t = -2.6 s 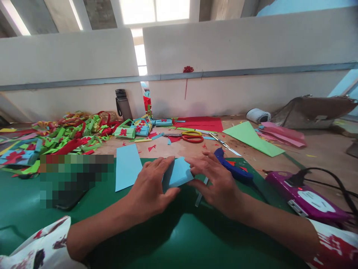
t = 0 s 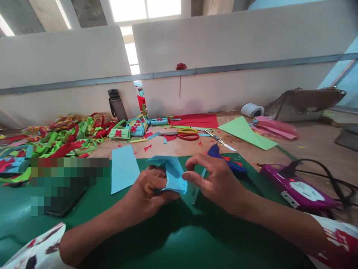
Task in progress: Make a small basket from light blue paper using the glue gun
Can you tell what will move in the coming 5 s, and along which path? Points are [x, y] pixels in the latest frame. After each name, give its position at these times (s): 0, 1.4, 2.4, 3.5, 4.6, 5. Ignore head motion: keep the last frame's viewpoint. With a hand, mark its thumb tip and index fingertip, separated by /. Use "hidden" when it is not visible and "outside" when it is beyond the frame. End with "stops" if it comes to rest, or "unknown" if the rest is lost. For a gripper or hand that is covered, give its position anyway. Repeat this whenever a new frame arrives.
folded light blue paper basket: [171, 173] [173, 177] [171, 178] [168, 172] [179, 171] [178, 168]
left hand: [181, 192]/[175, 203] [176, 194]/[174, 205] [177, 195]/[167, 208] [172, 179]/[180, 173] [177, 172]/[181, 159] [180, 172]/[183, 164]
right hand: [184, 171]/[188, 172] [182, 175]/[196, 187] [182, 179]/[197, 189] [180, 189]/[186, 194] [186, 181]/[177, 163] [187, 179]/[191, 182]

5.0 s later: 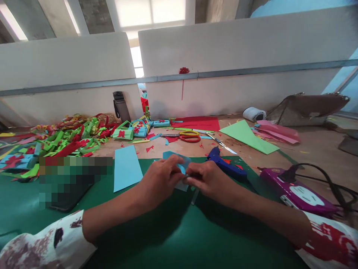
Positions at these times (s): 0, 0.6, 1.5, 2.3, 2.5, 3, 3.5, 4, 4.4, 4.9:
folded light blue paper basket: [178, 169] [177, 165] [183, 165] [191, 164] [191, 162] [186, 163] [173, 148] stops
left hand: [180, 172]/[183, 165] [174, 173]/[172, 179] [191, 180]/[187, 161] [188, 184]/[193, 164] [187, 180]/[192, 158] [175, 172]/[173, 149] [163, 162]/[167, 155] [164, 161]/[168, 160] [160, 149]/[164, 149] [143, 178]/[142, 173]
right hand: [187, 179]/[191, 182] [182, 176]/[180, 168] [185, 174]/[188, 175] [189, 173]/[187, 178] [188, 175]/[188, 181] [188, 172]/[187, 178] [182, 156]/[177, 157] [177, 162]/[176, 164] [180, 169]/[183, 169] [177, 176]/[182, 178]

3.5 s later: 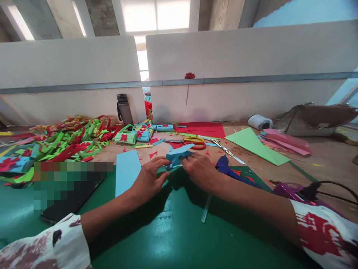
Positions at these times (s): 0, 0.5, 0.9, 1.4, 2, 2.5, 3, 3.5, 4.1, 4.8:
light blue paper sheet: [128, 171] [128, 171] [128, 171] [130, 168] [127, 171] [136, 176] [176, 188] [177, 189] [175, 196] [182, 218]
blue glue gun: [232, 171] [232, 171] [232, 171] [232, 171] [240, 173] [237, 172] [248, 172] stops
left hand: [169, 172]/[173, 164] [170, 170]/[173, 169] [165, 157]/[169, 156] [147, 189]/[146, 182] [140, 189]/[139, 196] [154, 191]/[154, 200] [209, 188]/[206, 187] [183, 215]/[180, 202] [180, 211]/[180, 210] [184, 221]/[178, 237]
right hand: [189, 165]/[183, 166] [184, 171]/[183, 173] [188, 180]/[190, 179] [185, 188]/[189, 190] [227, 181]/[217, 183] [221, 177]/[217, 180] [208, 215]/[198, 209] [212, 204]/[211, 205] [225, 191]/[220, 201] [206, 226]/[208, 241]

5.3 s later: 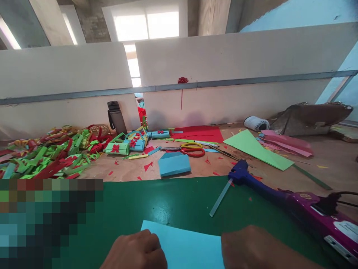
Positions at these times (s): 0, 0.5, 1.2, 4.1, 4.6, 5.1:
light blue paper sheet: [183, 248] [190, 262] [177, 258] [186, 265] [186, 265] [186, 259]
right hand: [214, 263]/outside [220, 254]/outside [204, 242]/[221, 257] [226, 241]/[246, 260] [231, 241]/[248, 258] [233, 249]/[220, 242]

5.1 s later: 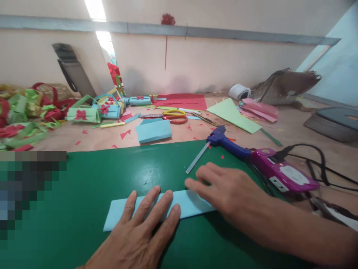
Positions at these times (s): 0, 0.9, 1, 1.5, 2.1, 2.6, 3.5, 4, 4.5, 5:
light blue paper sheet: [163, 208] [166, 201] [166, 202] [171, 202] [166, 200] [162, 183] [164, 185] [163, 167] [164, 151] [166, 169]
left hand: [167, 250]/[180, 214] [168, 239]/[179, 216] [168, 238]/[179, 216] [127, 263]/[129, 224] [127, 231]/[120, 230] [160, 199]/[161, 197] [167, 204]/[173, 203] [148, 178]/[157, 181] [126, 153]/[134, 160] [157, 174]/[163, 180]

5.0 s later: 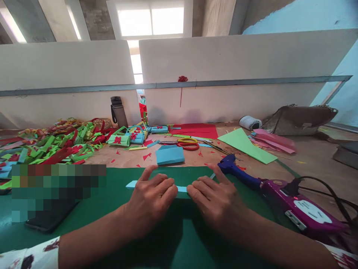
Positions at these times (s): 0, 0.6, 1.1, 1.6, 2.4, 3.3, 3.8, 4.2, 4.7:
light blue paper sheet: [178, 188] [179, 193] [177, 181] [175, 175] [166, 203] [194, 179] stops
slim metal scissors: [216, 147] [216, 147] [216, 147] [216, 147] [216, 147] [216, 147] [217, 150] [217, 152] [209, 144]
left hand: [172, 187]/[175, 194] [174, 193]/[178, 200] [153, 180]/[158, 185] [141, 170]/[145, 173] [183, 251]/[193, 202] [192, 177]/[199, 172] unknown
right hand: [195, 190]/[190, 194] [196, 196]/[192, 201] [212, 182]/[203, 187] [215, 179]/[206, 185] [203, 196]/[201, 200] [215, 167]/[213, 169] [216, 169]/[216, 169] [216, 169]/[214, 167] [203, 161]/[199, 159]

